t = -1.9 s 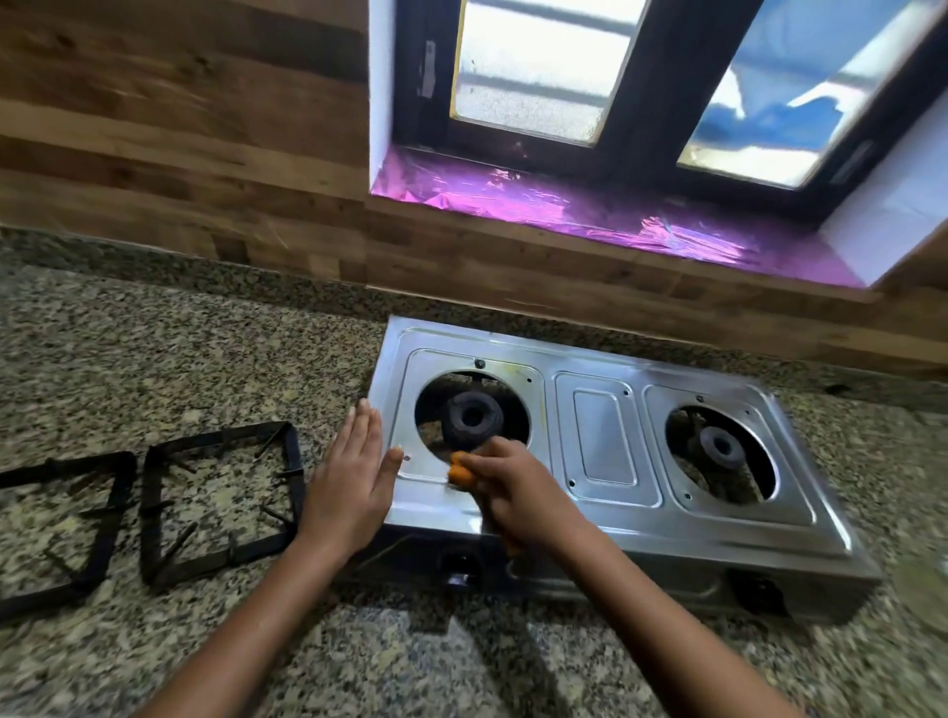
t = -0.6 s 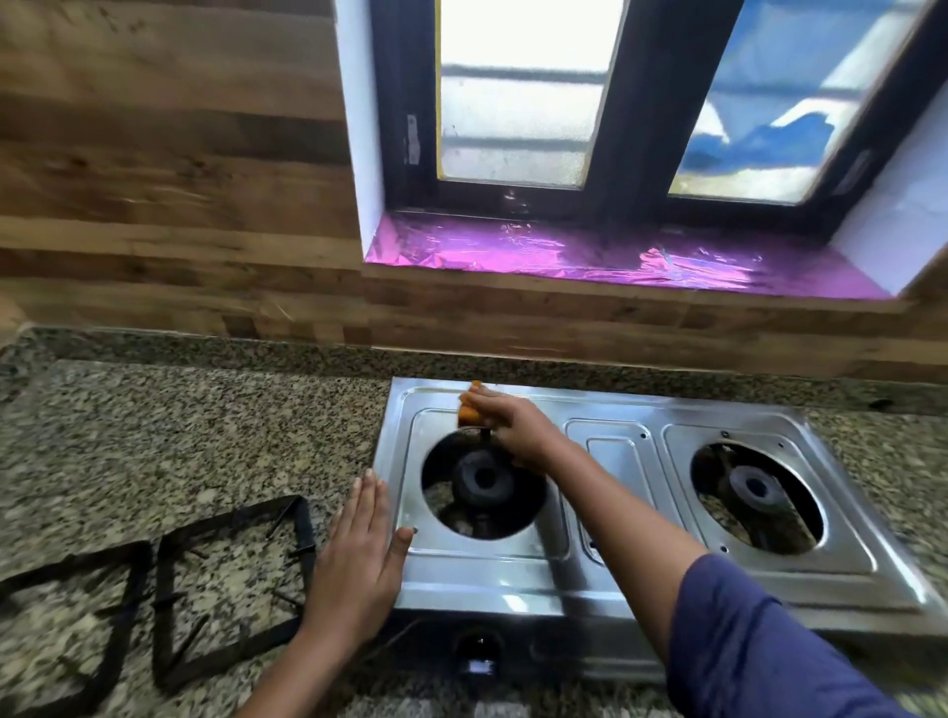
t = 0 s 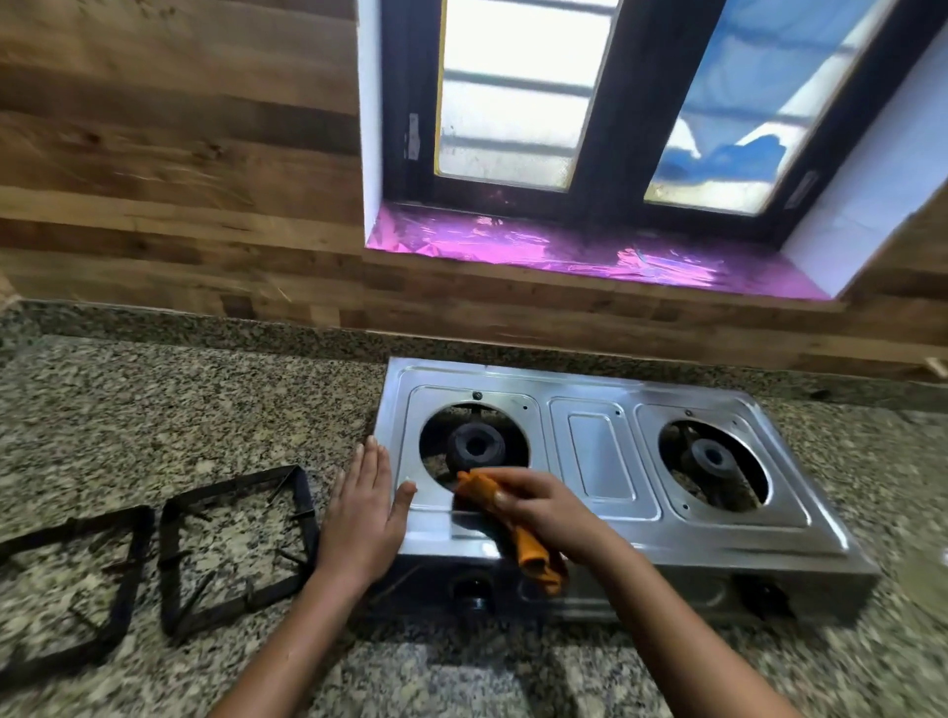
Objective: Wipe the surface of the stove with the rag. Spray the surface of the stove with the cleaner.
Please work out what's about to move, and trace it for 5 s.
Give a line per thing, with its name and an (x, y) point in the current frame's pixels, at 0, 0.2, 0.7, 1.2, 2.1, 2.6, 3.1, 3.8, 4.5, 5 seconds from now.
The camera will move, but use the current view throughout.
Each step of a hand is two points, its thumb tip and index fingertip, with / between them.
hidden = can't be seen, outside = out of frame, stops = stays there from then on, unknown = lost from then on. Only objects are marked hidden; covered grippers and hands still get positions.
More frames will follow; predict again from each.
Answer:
orange rag: (511, 530) (545, 495) (569, 545) (736, 510) (696, 420) (891, 564) (924, 658) stops
clear spray bottle with white and blue nozzle: (927, 580) (927, 580) (927, 580) (927, 580) (927, 580) (927, 580) (927, 580) (914, 569) (744, 649) (664, 711)
left hand: (411, 483)/(379, 443) (414, 483)/(379, 443) (472, 452)/(426, 426) (709, 481)/(663, 447) (731, 488)/(662, 452) (853, 508)/(781, 463) (908, 710)/(870, 661) outside/(912, 687) (633, 550)/(623, 529) (583, 602)/(578, 535)
right hand: (490, 502)/(472, 478) (533, 456)/(520, 436) (546, 522)/(517, 506) (765, 528)/(725, 491) (724, 430)/(683, 415) (870, 529)/(863, 494) (916, 647)/(911, 622) outside (806, 565)/(783, 541) (679, 617)/(665, 595)

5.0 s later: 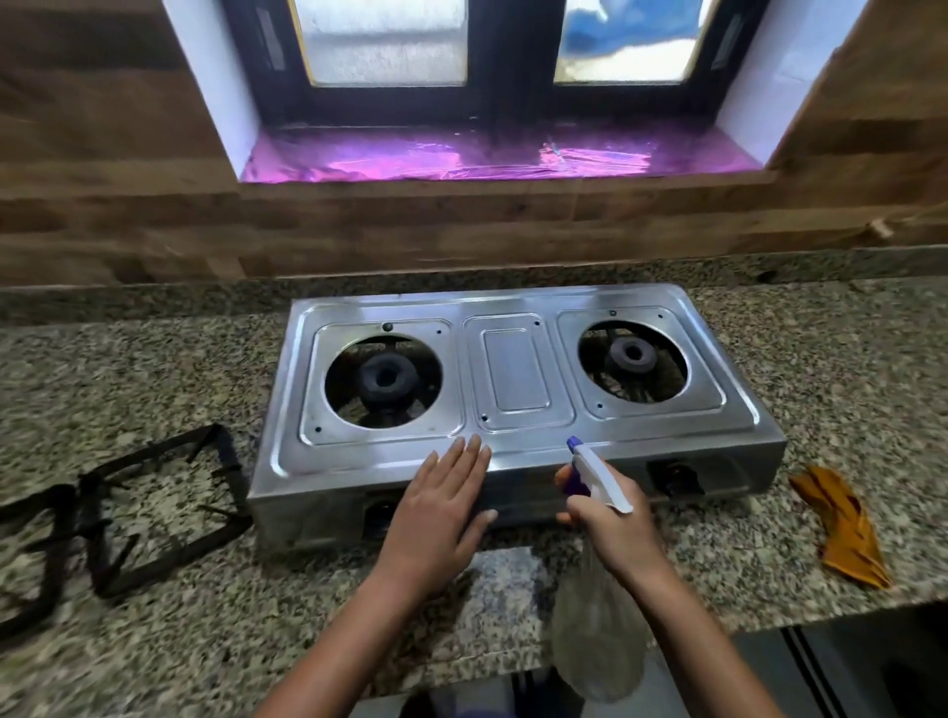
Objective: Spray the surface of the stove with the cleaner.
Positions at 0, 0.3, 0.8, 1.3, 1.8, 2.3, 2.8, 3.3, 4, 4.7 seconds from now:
clear spray bottle with white and blue nozzle: (598, 592) (565, 628) (485, 636) (428, 572) (481, 581) (581, 555) (647, 563) (721, 571) (819, 534) (810, 502)
left hand: (490, 510)/(484, 450) (478, 516)/(475, 454) (320, 506)/(279, 453) (302, 471)/(279, 434) (336, 460)/(313, 413) (454, 447)/(437, 395) (508, 432)/(482, 391) (584, 423)/(550, 380) (617, 414)/(585, 372) (651, 416)/(598, 376)
right hand: (569, 510)/(561, 492) (528, 544)/(512, 520) (413, 560)/(416, 543) (386, 487)/(383, 472) (426, 504)/(436, 486) (562, 475)/(557, 460) (624, 490)/(619, 483) (728, 492)/(710, 474) (822, 446)/(806, 429) (816, 427)/(802, 395)

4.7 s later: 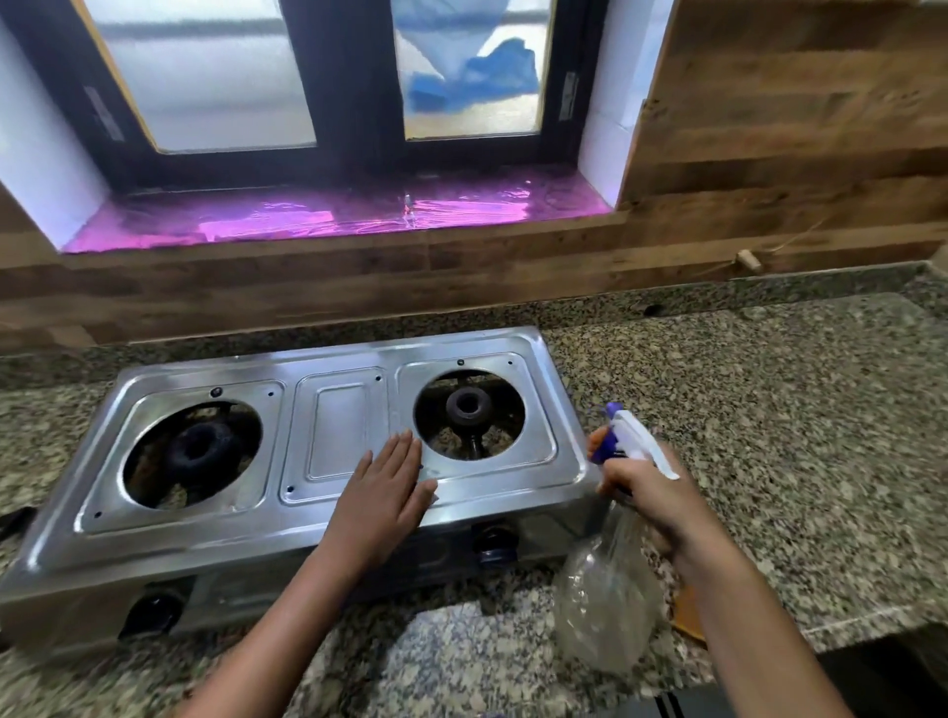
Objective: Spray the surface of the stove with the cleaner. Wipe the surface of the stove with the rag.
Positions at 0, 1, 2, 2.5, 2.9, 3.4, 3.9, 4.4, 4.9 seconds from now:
orange rag: (687, 614) (687, 614) (543, 420) (350, 454) (549, 436) (440, 458) (502, 329) (376, 330) (490, 324)
clear spray bottle with white and blue nozzle: (610, 565) (690, 426) stops
left hand: (430, 483)/(418, 434) (609, 518)/(590, 465) (368, 500)/(352, 469) (312, 471)/(328, 438) (376, 455)/(386, 421) (406, 428)/(395, 403) (410, 448)/(391, 411) (413, 447)/(395, 412) (408, 453)/(391, 418)
right hand: (604, 484)/(588, 450) (684, 474)/(716, 455) (537, 441)/(548, 401) (335, 508)/(340, 457) (555, 460)/(563, 422) (446, 490)/(449, 448) (506, 347)/(517, 320) (377, 352)/(383, 321) (499, 330)/(513, 307)

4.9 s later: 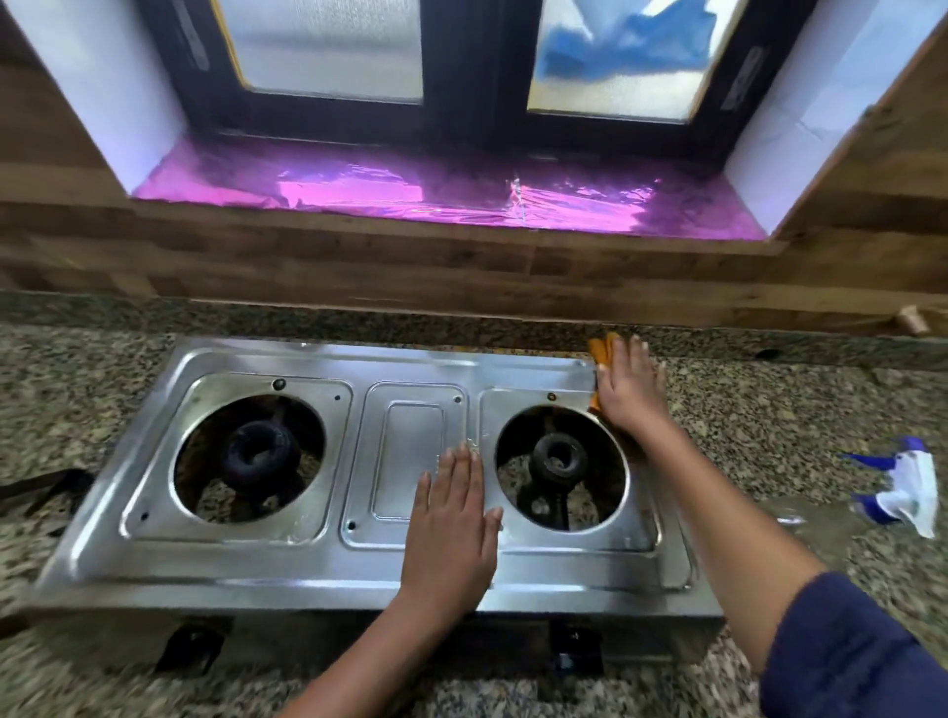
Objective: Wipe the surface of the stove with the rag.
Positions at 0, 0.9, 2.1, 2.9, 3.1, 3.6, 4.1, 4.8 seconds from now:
orange rag: (600, 360) (413, 526) (284, 503) (189, 539) (159, 544) (107, 375) (1, 536) (216, 335)
left hand: (492, 508)/(473, 456) (338, 533)/(339, 488) (236, 550)/(238, 495) (66, 544)/(80, 483) outside/(81, 484) outside/(70, 499) outside/(57, 500) (23, 476)/(115, 435)
right hand: (605, 365)/(624, 338) (438, 569)/(420, 510) (320, 536)/(302, 487) (211, 573)/(228, 509) (180, 581)/(199, 507) (116, 399)/(141, 353) outside/(17, 529) (242, 345)/(260, 315)

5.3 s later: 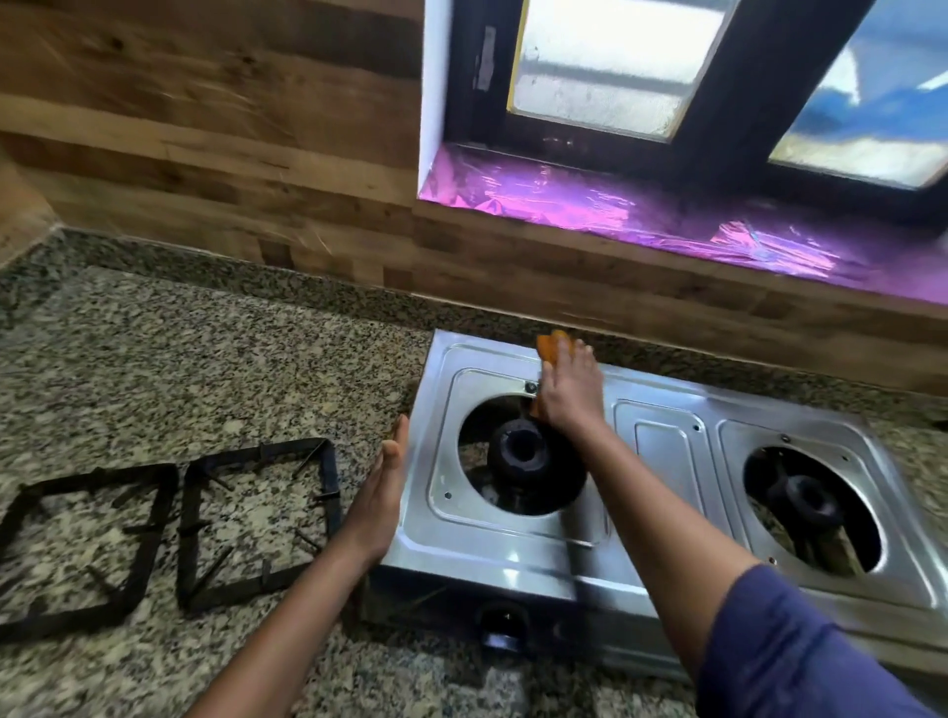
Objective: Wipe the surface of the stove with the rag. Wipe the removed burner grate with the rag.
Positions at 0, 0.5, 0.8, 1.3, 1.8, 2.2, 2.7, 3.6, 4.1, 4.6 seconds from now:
orange rag: (550, 349) (448, 343) (644, 363) (535, 350) (395, 420) (538, 504) (448, 499) (582, 509) (346, 531) (375, 627)
left hand: (393, 445)/(406, 414) (389, 446)/(409, 416) (381, 443)/(408, 415) (384, 442)/(405, 417) (331, 445)/(356, 415) (377, 445)/(394, 417) (375, 437)/(401, 421) (376, 439)/(398, 420) (315, 442)/(396, 474) (301, 469)/(368, 499)
right hand: (545, 361)/(563, 335) (463, 374)/(452, 335) (653, 377)/(657, 350) (534, 369)/(548, 334) (404, 453)/(394, 406) (564, 532)/(547, 482) (467, 539)/(455, 483) (589, 560)/(589, 500) (367, 603)/(333, 562) (345, 675)/(318, 662)

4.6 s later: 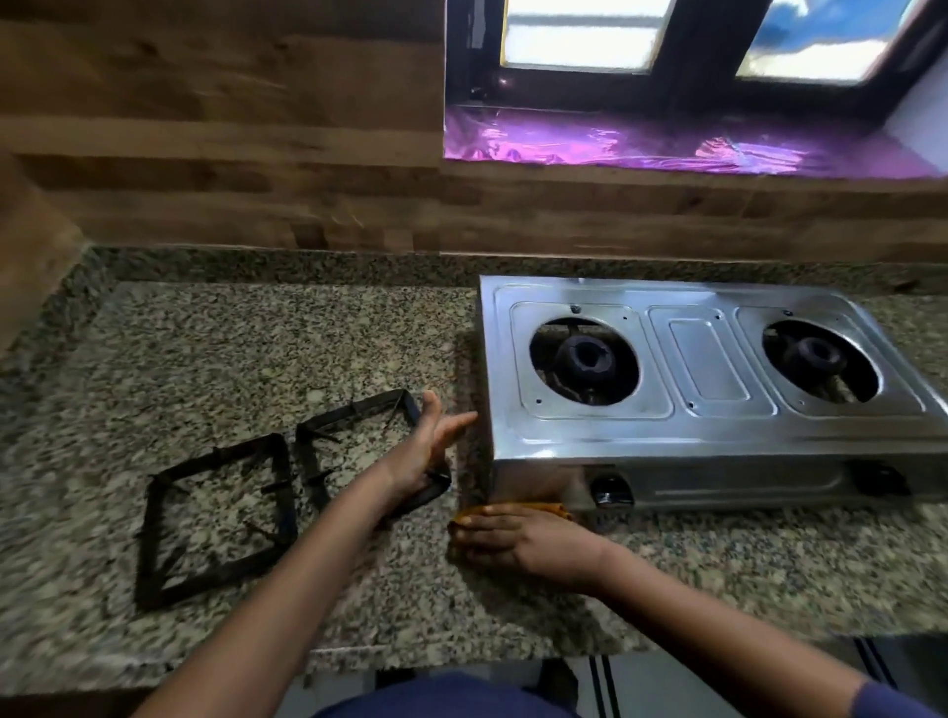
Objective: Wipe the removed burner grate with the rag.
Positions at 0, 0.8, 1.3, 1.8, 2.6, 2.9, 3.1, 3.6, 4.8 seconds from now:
orange rag: (504, 514) (419, 509) (427, 514) (414, 494) (355, 459) (404, 376) (434, 404) (462, 353) (423, 333)
black square burner grate: (370, 456) (370, 463) (375, 458) (369, 444) (343, 363) (345, 362) (346, 364) (374, 374) (409, 380)
left hand: (429, 390)/(474, 415) (334, 458)/(289, 462) (320, 428)/(296, 431) (312, 393)/(341, 414) (245, 327)/(277, 357) (239, 319)/(271, 342) (232, 316)/(269, 341) (249, 320)/(300, 336) (320, 319)/(353, 373)
right hand: (491, 552)/(464, 550) (420, 492)/(428, 470) (432, 482)/(440, 471) (410, 479)/(422, 451) (364, 483)/(357, 452) (416, 412)/(409, 369) (449, 440)/(430, 410) (497, 375)/(463, 358) (429, 339)/(417, 325)

